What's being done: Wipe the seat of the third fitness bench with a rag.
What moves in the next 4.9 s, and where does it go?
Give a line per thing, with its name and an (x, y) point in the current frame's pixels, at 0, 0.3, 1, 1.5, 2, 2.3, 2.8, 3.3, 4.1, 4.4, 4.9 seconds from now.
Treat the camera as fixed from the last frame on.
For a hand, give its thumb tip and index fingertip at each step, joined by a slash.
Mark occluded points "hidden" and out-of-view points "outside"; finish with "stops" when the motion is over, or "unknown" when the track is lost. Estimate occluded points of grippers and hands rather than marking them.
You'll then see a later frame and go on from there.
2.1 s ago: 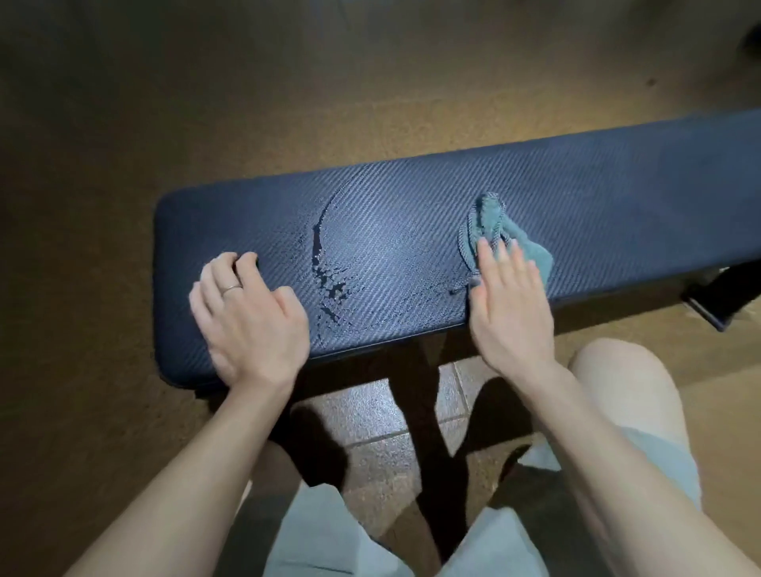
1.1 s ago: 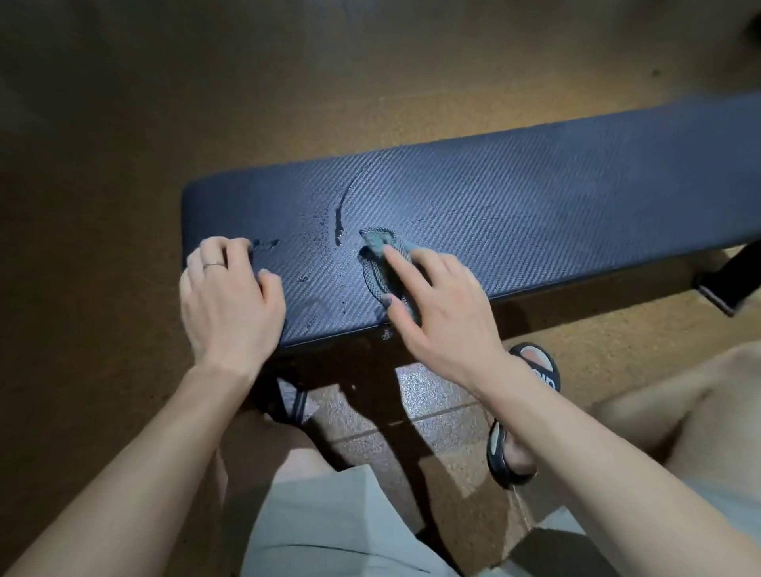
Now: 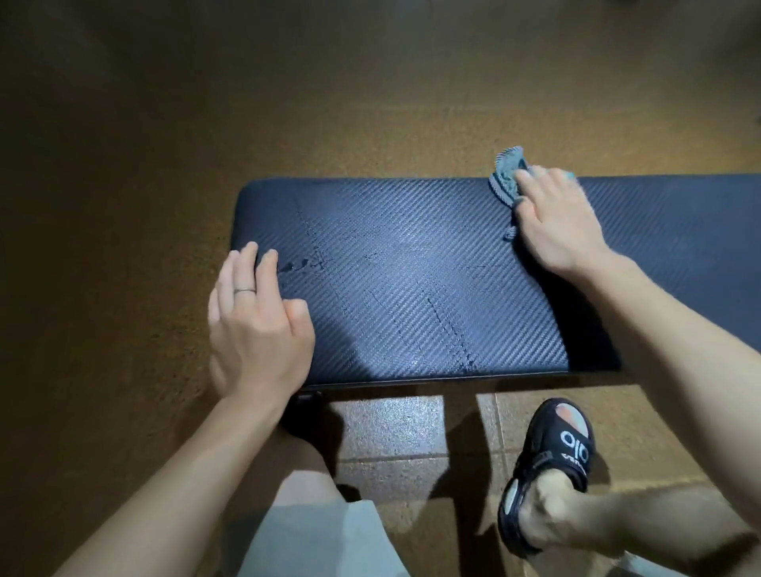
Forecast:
teal cleaning rag: (514, 178) (337, 182) (347, 233) (345, 305) (386, 295) (569, 209) (349, 253) (406, 254) (356, 234) (373, 231) (314, 293)
left hand: (280, 302)/(265, 256) (281, 300)/(262, 255) (279, 301)/(262, 256) (277, 300)/(264, 255) (281, 296)/(263, 251) (280, 297)/(262, 252) (279, 299)/(260, 254) (281, 299)/(262, 253) (266, 298)/(258, 258) (258, 294)/(225, 259) (230, 315)/(220, 275)
right hand: (524, 201)/(521, 186) (302, 201)/(301, 179) (318, 293)/(315, 242) (319, 375)/(311, 317) (355, 344)/(347, 292) (551, 238)/(551, 203) (350, 301)/(334, 253) (402, 291)/(397, 243) (346, 276)/(327, 234) (368, 275)/(341, 234) (323, 355)/(286, 312)

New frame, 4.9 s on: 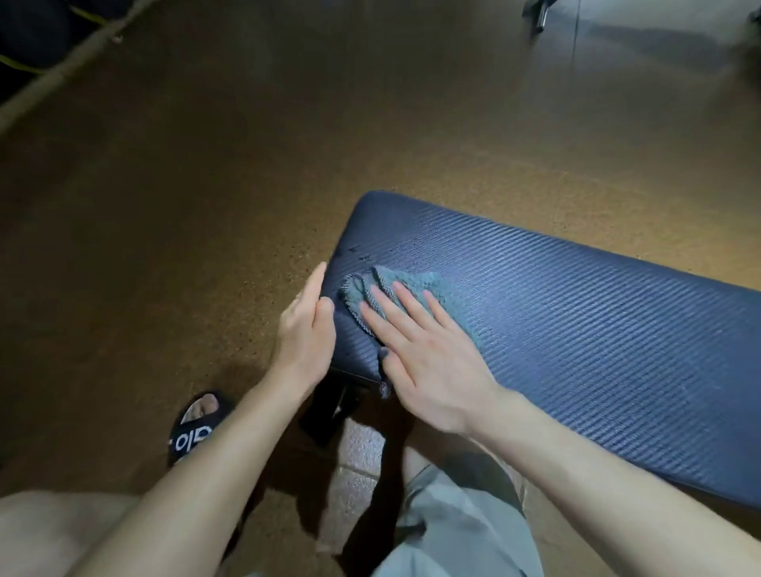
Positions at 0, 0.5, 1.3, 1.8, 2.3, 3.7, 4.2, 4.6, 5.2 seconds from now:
teal cleaning rag: (398, 300) (437, 206) (360, 329) (371, 352) (383, 357) (413, 239) (363, 310) (343, 257) (441, 221)
left hand: (321, 295)/(323, 260) (321, 293)/(323, 258) (300, 311)/(324, 297) (287, 275)/(322, 297) (293, 267)/(325, 296) (299, 273)/(330, 305) (289, 275)/(326, 297) (283, 273)/(320, 293) (274, 233)/(292, 270)
right hand: (389, 357)/(368, 308) (451, 219)/(447, 206) (359, 401)/(343, 342) (395, 410)/(357, 375) (435, 420)/(393, 388) (388, 243)/(421, 210) (374, 381)/(341, 336) (327, 273)/(326, 234) (430, 265)/(440, 251)

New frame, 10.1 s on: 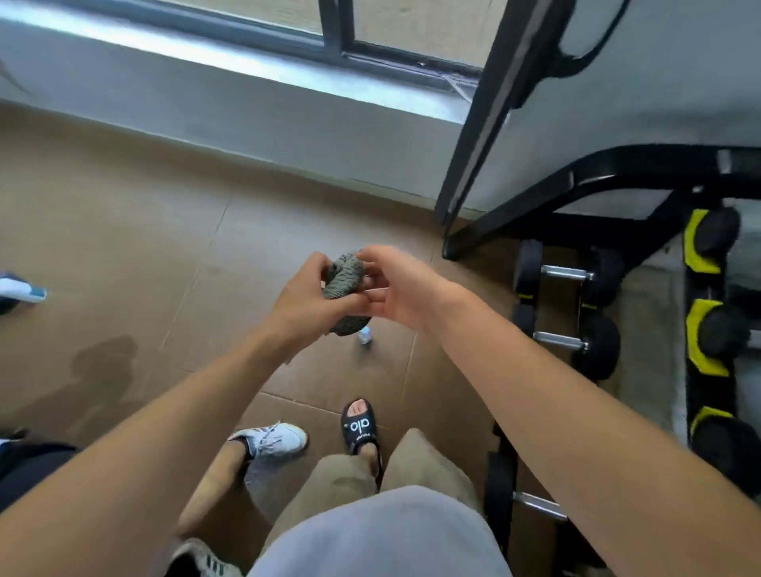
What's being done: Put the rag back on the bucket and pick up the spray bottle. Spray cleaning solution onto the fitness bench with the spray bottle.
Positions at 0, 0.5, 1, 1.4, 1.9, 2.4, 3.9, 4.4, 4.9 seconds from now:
teal cleaning rag: (345, 289) (233, 155) (58, 105) outside outside outside outside stops
white spray bottle: (19, 290) (19, 290) (19, 290) (19, 290) (19, 290) (19, 290) outside outside outside
left hand: (373, 299)/(340, 287) (207, 120)/(222, 133) (27, 93)/(53, 102) outside outside outside outside outside outside
right hand: (358, 263)/(346, 273) (233, 143)/(241, 166) (74, 99)/(67, 88) outside outside outside outside outside outside

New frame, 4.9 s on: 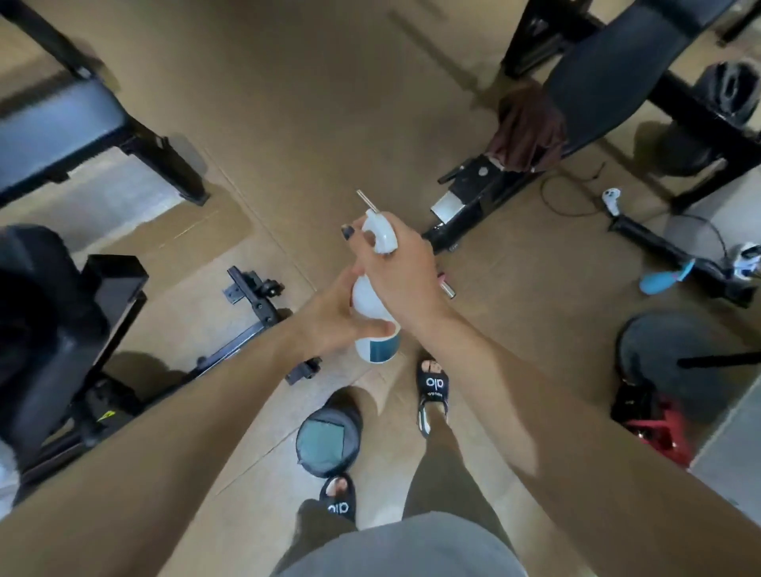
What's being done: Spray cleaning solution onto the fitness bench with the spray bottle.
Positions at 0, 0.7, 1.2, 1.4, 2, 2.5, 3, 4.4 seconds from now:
white spray bottle: (376, 300) (311, 124) (180, 43) (146, 29) (132, 98) (153, 132) (130, 143) (36, 196)
left hand: (391, 333)/(388, 278) (324, 122)/(310, 98) (116, 40)/(109, 43) (86, 27)/(80, 36) (87, 105)/(59, 105) (109, 133)/(82, 134) (72, 148)/(44, 154) outside
right hand: (349, 231)/(358, 243) (262, 63)/(253, 46) outside outside (95, 81)/(87, 70) (121, 117)/(119, 112) (98, 129)/(93, 121) (1, 184)/outside

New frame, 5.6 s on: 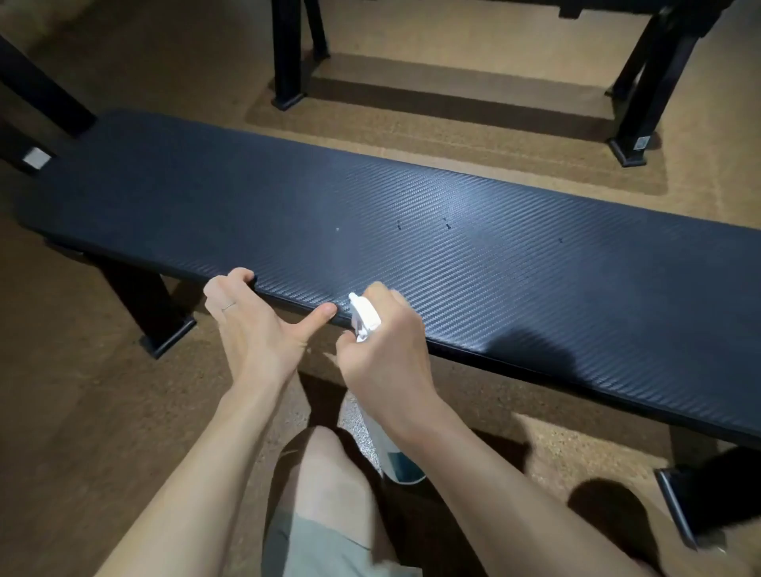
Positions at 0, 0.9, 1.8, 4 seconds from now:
white spray bottle: (383, 399) (275, 312) outside outside
left hand: (331, 304)/(255, 276) (189, 279)/(145, 264) outside outside
right hand: (354, 335)/(363, 327) (225, 261)/(225, 240) outside outside

